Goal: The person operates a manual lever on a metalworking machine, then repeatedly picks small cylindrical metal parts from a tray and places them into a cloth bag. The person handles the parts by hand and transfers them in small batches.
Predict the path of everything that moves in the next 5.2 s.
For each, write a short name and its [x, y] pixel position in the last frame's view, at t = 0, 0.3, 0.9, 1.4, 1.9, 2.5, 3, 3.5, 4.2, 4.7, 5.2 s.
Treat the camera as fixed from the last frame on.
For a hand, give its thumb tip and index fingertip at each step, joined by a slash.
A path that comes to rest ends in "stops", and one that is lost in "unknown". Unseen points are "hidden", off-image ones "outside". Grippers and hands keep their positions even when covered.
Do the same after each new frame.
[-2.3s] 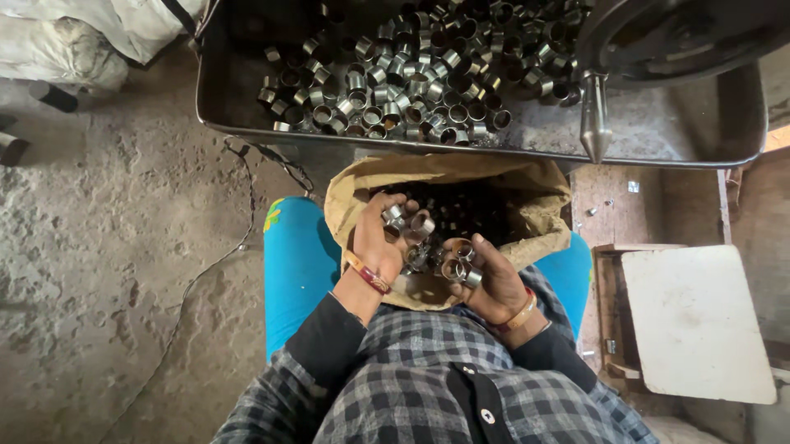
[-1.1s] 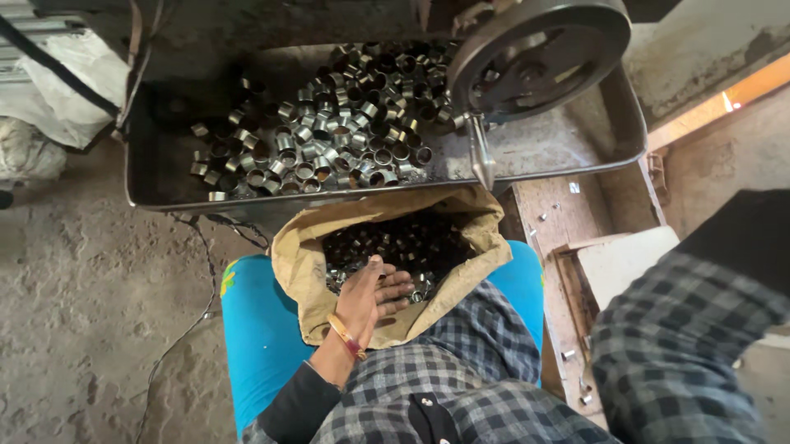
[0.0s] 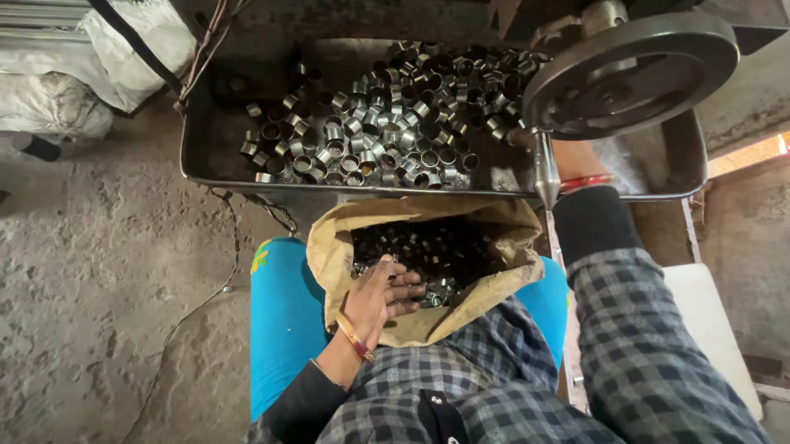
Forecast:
few steel rings: hidden hidden [409, 257] [416, 274] [406, 263] hidden hidden hidden hidden hidden hidden
few steel rings: hidden hidden hidden hidden hidden hidden [515, 217] [463, 266] [479, 267] [488, 267] [414, 275]
handful of steel rings: hidden hidden hidden hidden hidden hidden hidden [296, 89] [404, 254] [398, 267] hidden
left hand: [385, 259]/[401, 270] [392, 259]/[410, 266] [391, 235]/[416, 235] [407, 253]/[422, 245] [407, 250]/[406, 247] [331, 132]/[299, 93] [346, 139]/[345, 112] [306, 87]/[305, 72] [382, 247]/[399, 224] [401, 269]/[398, 245] [401, 253]/[424, 259]
right hand: [529, 129]/[537, 98] [520, 147]/[530, 111] [424, 262]/[422, 237] [430, 254]/[433, 247] [549, 170]/[555, 151] [542, 127]/[549, 108] [543, 181]/[500, 182] [497, 227]/[445, 228] [491, 244]/[464, 228] [516, 238]/[478, 230] [446, 221]/[443, 203]

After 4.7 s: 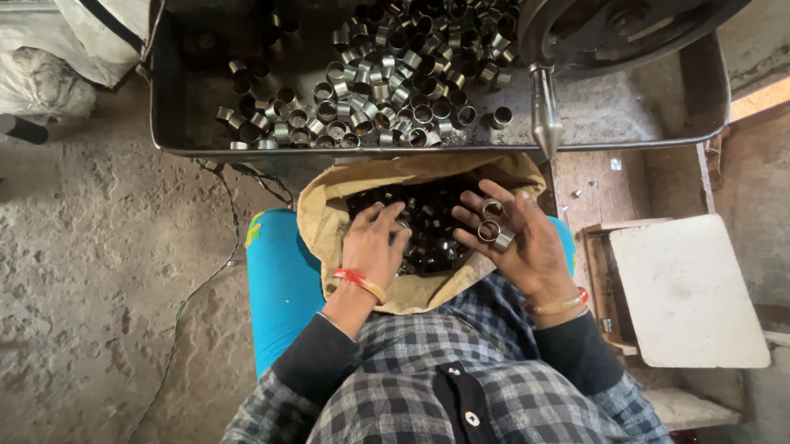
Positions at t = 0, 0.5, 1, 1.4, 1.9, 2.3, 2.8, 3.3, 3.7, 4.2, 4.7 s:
few steel rings: [495, 224] [417, 236] [397, 252] [424, 249] [425, 244] [384, 213] hidden hidden hidden hidden hidden
single steel ring: [501, 117] [501, 117] [501, 110] [438, 217] hidden hidden hidden hidden hidden hidden hidden
handful of steel rings: hidden hidden hidden hidden hidden hidden hidden [335, 31] [342, 60] [405, 185] [430, 256]
handful of steel rings: hidden hidden hidden hidden hidden hidden hidden [517, 99] [558, 95] [549, 172] [484, 215]
left hand: [404, 231]/[399, 205] [403, 214]/[428, 219] [390, 220]/[403, 221] [400, 213]/[429, 220] [414, 233]/[424, 222] [407, 218]/[391, 193] [387, 55]/[367, 35] [343, 14]/outside [318, 31]/[320, 12] [384, 201]/[396, 147] [413, 249]/[434, 224]
right hand: [525, 192]/[484, 186] [449, 176]/[445, 157] [490, 94]/[502, 77] [448, 219]/[440, 204] [514, 163]/[501, 157] [446, 130]/[482, 41] [422, 144]/[434, 99] [569, 47]/[542, 46] [609, 49]/[565, 41] [580, 158]/[549, 137] [487, 225]/[475, 200]

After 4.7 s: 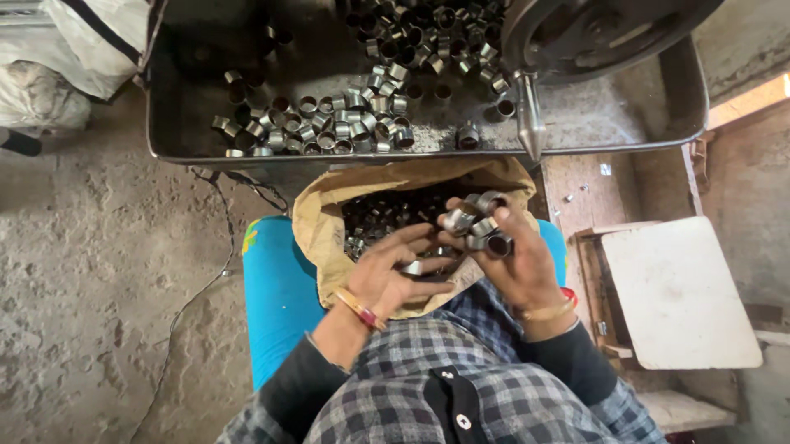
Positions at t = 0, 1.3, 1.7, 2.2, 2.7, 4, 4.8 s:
handful of steel rings: [478, 222] [443, 249] [421, 266] [423, 254] [410, 253] hidden hidden
left hand: [409, 256]/[430, 231] [405, 267]/[419, 238] [408, 261]/[427, 224] [424, 259]/[424, 230] [399, 241]/[408, 222] [412, 63]/[398, 31] [400, 70]/[385, 51]
right hand: [481, 232]/[469, 207] [462, 262]/[431, 241] [434, 271]/[411, 246] [432, 268]/[442, 258] [512, 121]/[528, 93] [549, 81]/[545, 70] [530, 98]/[545, 87]

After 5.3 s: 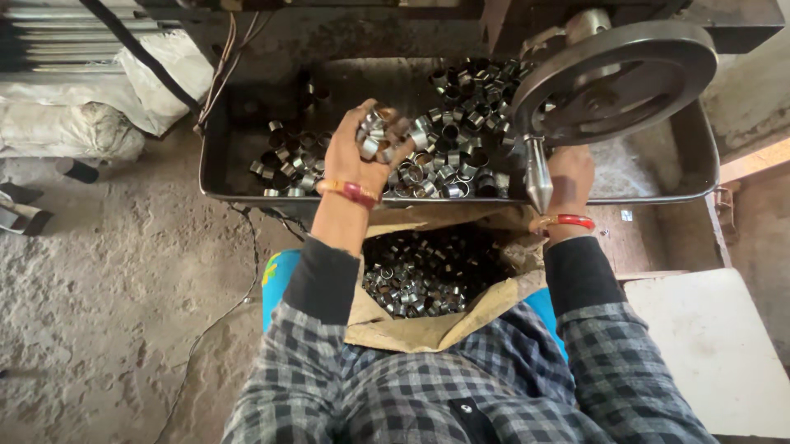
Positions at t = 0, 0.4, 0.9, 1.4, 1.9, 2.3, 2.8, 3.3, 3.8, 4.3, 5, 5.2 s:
handful of steel rings: [383, 133] [410, 194] hidden hidden hidden hidden hidden hidden hidden hidden hidden hidden
handful of steel rings: hidden hidden hidden hidden hidden hidden [367, 113] [421, 259] [436, 250] hidden hidden hidden
left hand: [363, 108]/[372, 101] [389, 195]/[401, 152] [410, 259]/[427, 226] [353, 109]/[345, 86] [338, 101]/[328, 93] [347, 97]/[340, 95] [384, 110]/[381, 109] [417, 224]/[444, 230] [429, 246]/[437, 230] [352, 107]/[343, 91] [349, 96]/[333, 89] [367, 118]/[350, 112]
right hand: [562, 146]/[561, 143] [561, 141]/[559, 138] [548, 145]/[553, 131] [552, 160]/[555, 149] [538, 172]/[549, 159] [539, 156]/[544, 150] [548, 149]/[552, 146] [539, 160]/[547, 159] [530, 156]/[542, 154] [545, 166]/[547, 150] [550, 143]/[554, 133] [543, 146]/[546, 139]

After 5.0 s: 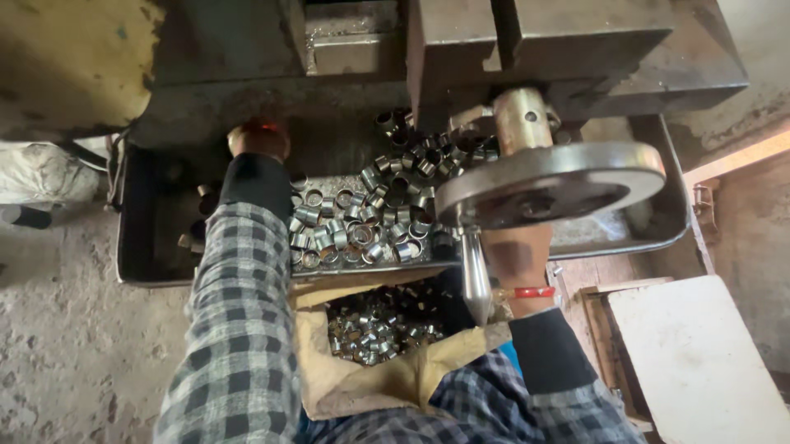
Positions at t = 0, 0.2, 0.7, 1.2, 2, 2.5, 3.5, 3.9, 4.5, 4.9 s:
handful of steel rings: hidden hidden hidden [290, 196] [367, 323] [353, 337] [354, 340] [361, 354] [339, 358] [355, 343]
left hand: [289, 146]/[273, 139] [307, 171]/[290, 164] [330, 228]/[332, 191] [292, 201]/[301, 185] [346, 311]/[369, 304] [336, 332]/[351, 315] [345, 339]/[361, 314] [358, 358]/[370, 329] [331, 343]/[357, 327] [334, 325]/[363, 322]
right hand: [489, 206]/[492, 194] [483, 206]/[487, 198] [501, 200]/[503, 195] [510, 187]/[511, 187] [386, 274]/[397, 244] [428, 212]/[436, 194] [431, 283]/[435, 282] [431, 245]/[443, 225] [403, 278]/[412, 270] [344, 341]/[343, 330]

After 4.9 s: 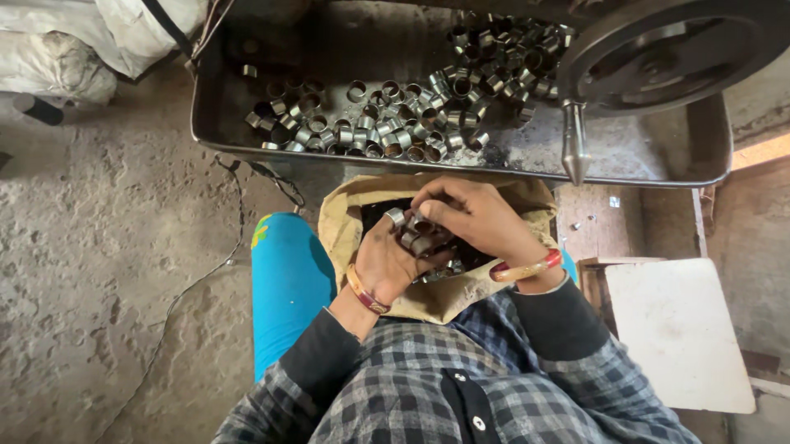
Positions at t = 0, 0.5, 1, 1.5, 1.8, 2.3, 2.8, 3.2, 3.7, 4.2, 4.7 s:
handful of steel rings: hidden hidden hidden hidden hidden hidden [272, 72] [334, 128] [413, 247] hidden hidden
few steel rings: hidden hidden hidden hidden hidden hidden [470, 70] [471, 200] [490, 254] [479, 261] [474, 264]
left hand: [392, 213]/[423, 213] [416, 231]/[421, 225] [408, 250]/[412, 245] [376, 225]/[376, 209] [304, 80]/[249, 48] [317, 91]/[286, 61] [292, 79]/[268, 59] [321, 106]/[331, 107] [412, 242]/[407, 216] [321, 116]/[273, 97] [328, 120]/[320, 106]
right hand: [423, 207]/[419, 202] [430, 201]/[425, 188] [413, 268]/[395, 237] [421, 248]/[408, 205] [383, 137]/[382, 106] [369, 111]/[363, 90] [449, 59]/[453, 63] [485, 180]/[460, 176] [504, 233]/[477, 235] [492, 242]/[466, 247] [484, 244]/[462, 250]

